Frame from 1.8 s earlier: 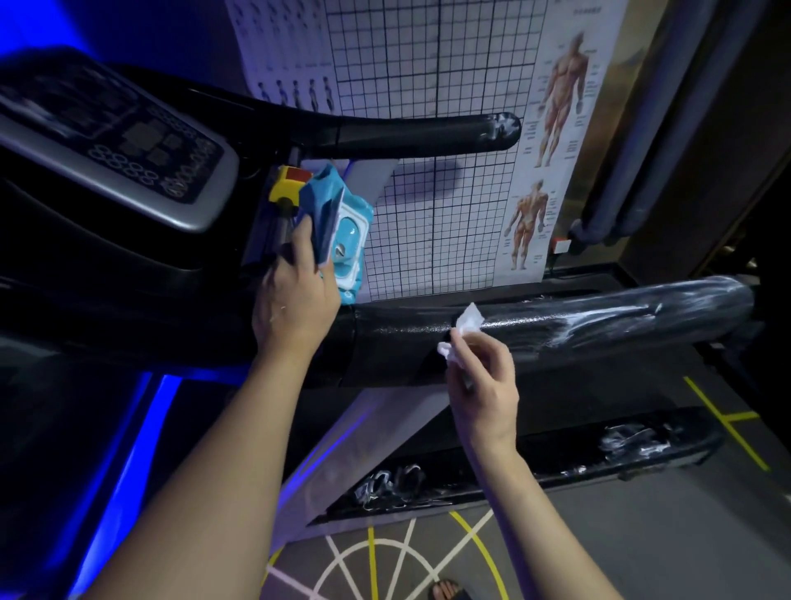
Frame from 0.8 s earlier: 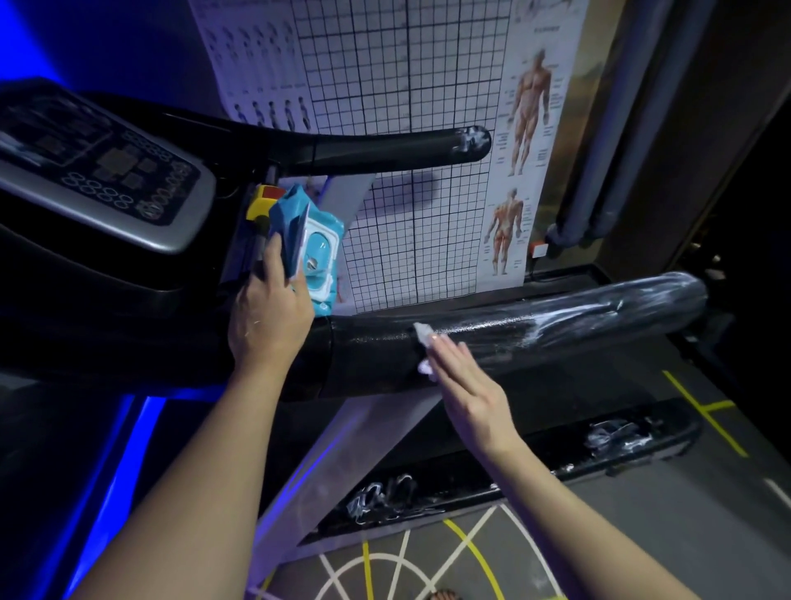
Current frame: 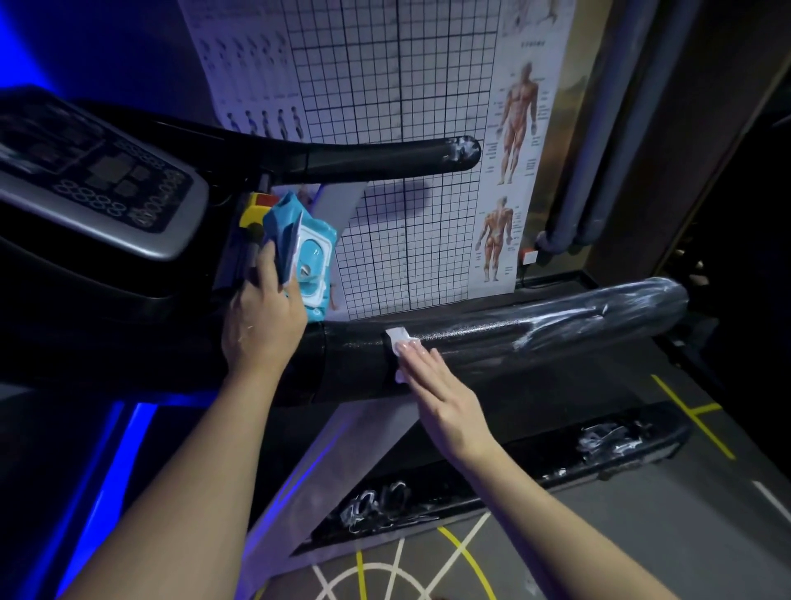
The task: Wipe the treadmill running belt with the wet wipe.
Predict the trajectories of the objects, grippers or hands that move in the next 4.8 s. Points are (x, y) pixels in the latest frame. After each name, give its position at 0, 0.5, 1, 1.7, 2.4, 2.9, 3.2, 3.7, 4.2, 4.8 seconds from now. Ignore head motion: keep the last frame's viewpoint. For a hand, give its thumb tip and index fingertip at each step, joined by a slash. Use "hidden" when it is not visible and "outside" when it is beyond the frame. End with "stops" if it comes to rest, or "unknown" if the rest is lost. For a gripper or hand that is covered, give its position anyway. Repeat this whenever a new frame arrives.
blue wet wipe pack: (302, 255) (305, 256) (365, 288) (412, 346) (451, 350) (457, 346) (451, 362) (466, 364) (482, 338) (500, 335)
small crumpled white wipe: (402, 348) (535, 340) (546, 362) (523, 346) (527, 356) (565, 335) (581, 326) (526, 355) (557, 329) (600, 311)
left hand: (289, 272)/(267, 245) (286, 272)/(265, 241) (340, 296)/(330, 290) (395, 367)/(375, 356) (442, 371)/(411, 364) (441, 365)/(422, 357) (439, 379)/(408, 372) (451, 381)/(428, 374) (469, 352)/(446, 344) (482, 349)/(478, 340)
right hand: (417, 379)/(407, 354) (543, 360)/(541, 334) (553, 371)/(555, 354) (531, 339)/(535, 342) (531, 352)/(539, 357) (569, 327)/(576, 335) (581, 323)/(590, 330) (524, 364)/(528, 363) (552, 335)/(566, 338) (594, 311)/(606, 315)

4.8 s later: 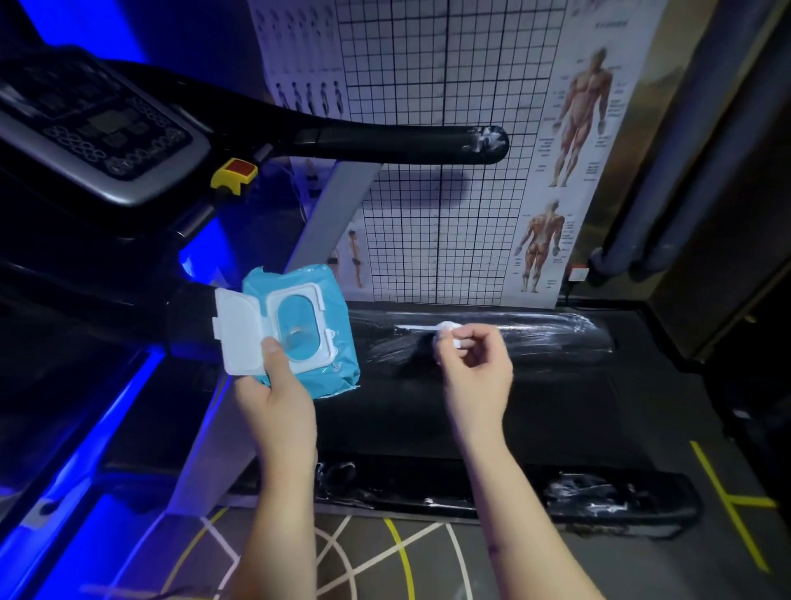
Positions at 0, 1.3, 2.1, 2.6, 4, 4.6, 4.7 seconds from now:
blue wet wipe pack: (300, 330) (300, 323) (363, 321) (368, 322) (313, 319) (236, 350) (223, 356)
small crumpled white wipe: (450, 334) (404, 332) (555, 329) (505, 349) (463, 341) (389, 341) (449, 344)
left hand: (266, 338)/(268, 328) (264, 332)/(264, 325) (329, 323)/(326, 315) (335, 322)/(328, 312) (277, 332)/(267, 321) (198, 367)/(190, 353) (182, 374)/(176, 359)
right hand: (444, 332)/(455, 339) (398, 339)/(398, 336) (559, 337)/(557, 338) (512, 357)/(515, 361) (462, 358)/(463, 342) (391, 352)/(389, 340) (459, 344)/(462, 330)

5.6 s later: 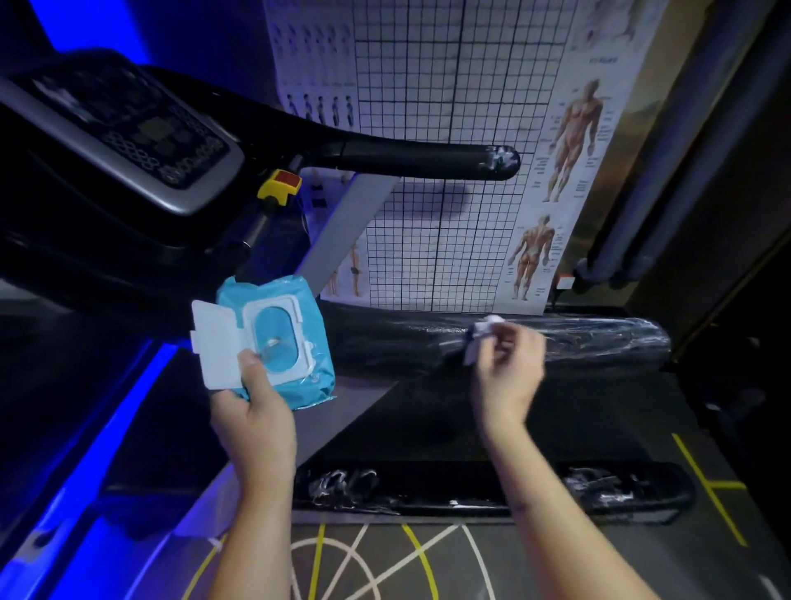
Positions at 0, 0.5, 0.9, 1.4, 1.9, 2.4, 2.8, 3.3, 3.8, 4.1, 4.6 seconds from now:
blue wet wipe pack: (277, 341) (256, 345) (332, 339) (439, 334) (482, 329) (491, 328) (476, 329) (458, 331) (478, 325) (471, 316) (414, 320)
small crumpled white wipe: (482, 335) (532, 349) (498, 349) (680, 342) (668, 337) (781, 323) (635, 348) (619, 340) (777, 313) (715, 305) (586, 316)
left hand: (243, 353)/(232, 339) (222, 359)/(213, 345) (304, 347)/(291, 334) (415, 339)/(407, 328) (466, 335)/(449, 323) (475, 334)/(464, 322) unknown
right hand: (494, 339)/(498, 330) (538, 352)/(547, 344) (470, 362)/(473, 350) (630, 350)/(640, 344) (576, 358)/(575, 354) (685, 347)/(680, 334) (561, 370)/(562, 366) (552, 358)/(549, 361) (716, 334)/(710, 322) (612, 325)/(610, 307) (528, 316)/(531, 317)

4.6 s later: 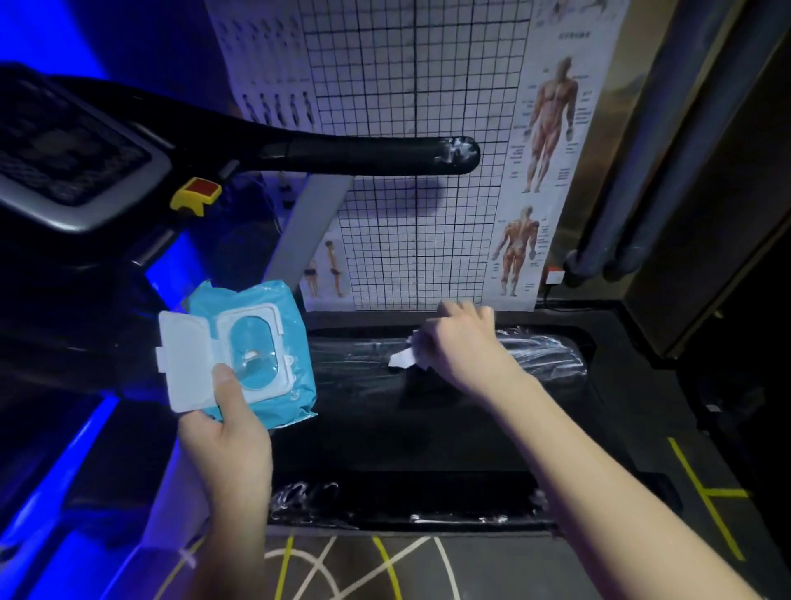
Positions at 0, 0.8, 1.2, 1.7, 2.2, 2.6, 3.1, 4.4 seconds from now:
blue wet wipe pack: (252, 354) (272, 344) (304, 347) (51, 440) outside outside outside outside
small crumpled white wipe: (405, 356) (446, 348) (588, 349) (222, 493) outside outside outside hidden
left hand: (217, 367)/(209, 354) (231, 356)/(222, 345) (267, 361)/(257, 349) outside outside outside outside outside
right hand: (415, 338)/(424, 338) (459, 360)/(475, 346) (611, 352)/(611, 354) (253, 471)/(253, 500) outside outside outside outside

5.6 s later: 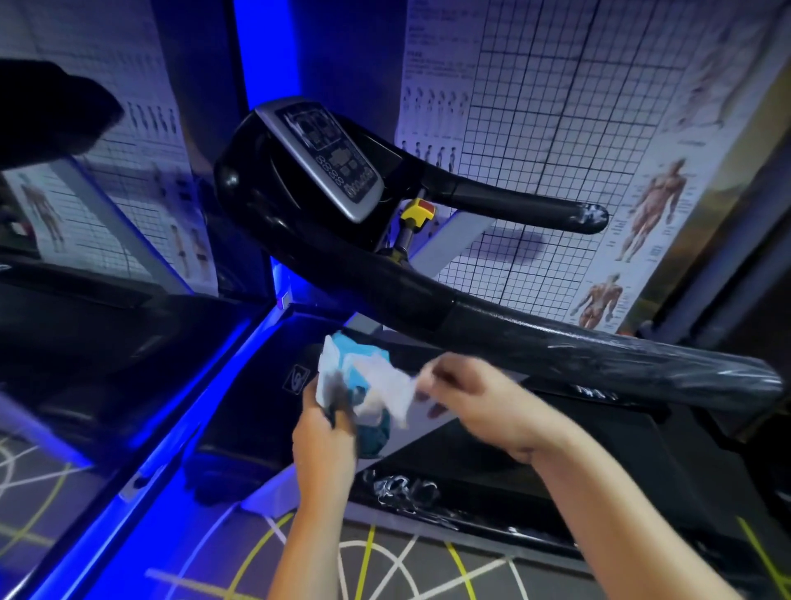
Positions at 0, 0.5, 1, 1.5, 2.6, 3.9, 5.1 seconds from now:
blue wet wipe pack: (357, 393) (342, 376) (342, 364) (375, 356) (386, 353) (405, 360) (381, 367)
large white wet wipe: (387, 386) (447, 390) (438, 386) (434, 399) (418, 409) (424, 428) (454, 353)
left hand: (338, 395)/(327, 373) (321, 383)/(318, 376) (320, 374)/(334, 361) (351, 372)/(369, 355) (361, 372)/(382, 358) (372, 374)/(396, 368) (384, 370)/(371, 355)
right hand: (420, 379)/(419, 393) (452, 372)/(429, 367) (462, 345)/(416, 367) (441, 372)/(403, 375) (434, 403)/(426, 404) (448, 426)/(427, 416) (448, 361)/(449, 339)

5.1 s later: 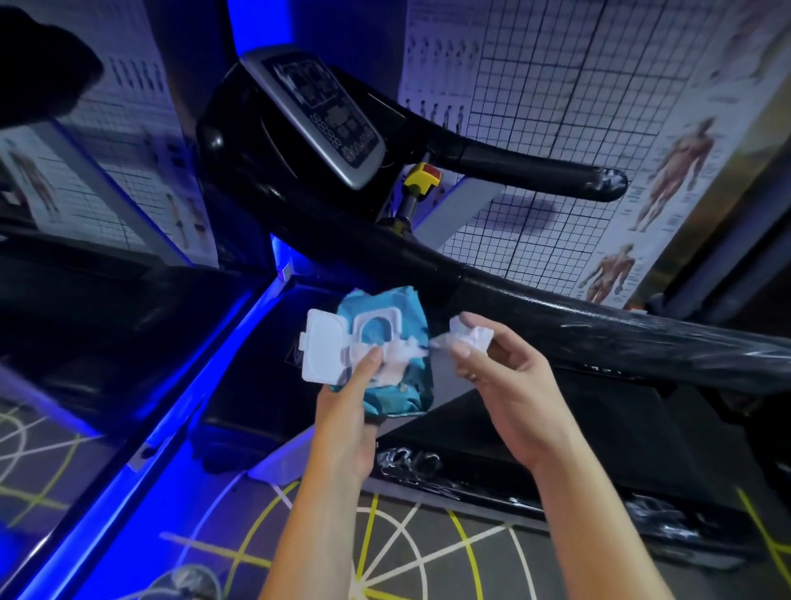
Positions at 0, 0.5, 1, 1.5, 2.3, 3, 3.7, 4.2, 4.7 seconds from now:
blue wet wipe pack: (381, 351) (393, 346) (406, 347) (413, 363) (447, 367) (458, 353) (412, 335) (419, 332) (420, 334)
large white wet wipe: (462, 338) (461, 361) (451, 374) (480, 395) (491, 459) (531, 386) (512, 293) (523, 290) (544, 307)
left hand: (384, 355)/(370, 337) (379, 354)/(412, 346) (393, 351)/(437, 359) (397, 358)/(418, 350) (432, 364)/(457, 359) (451, 344)/(450, 343) (408, 332)/(401, 316) (418, 327)/(410, 312) (418, 328)/(408, 313)
right hand: (455, 348)/(457, 321) (496, 359)/(481, 347) (473, 375)/(473, 380) (517, 380)/(509, 391) (460, 449)/(442, 468) (584, 354)/(551, 379) (505, 321)/(499, 296) (483, 276)/(490, 280) (493, 321)/(520, 274)

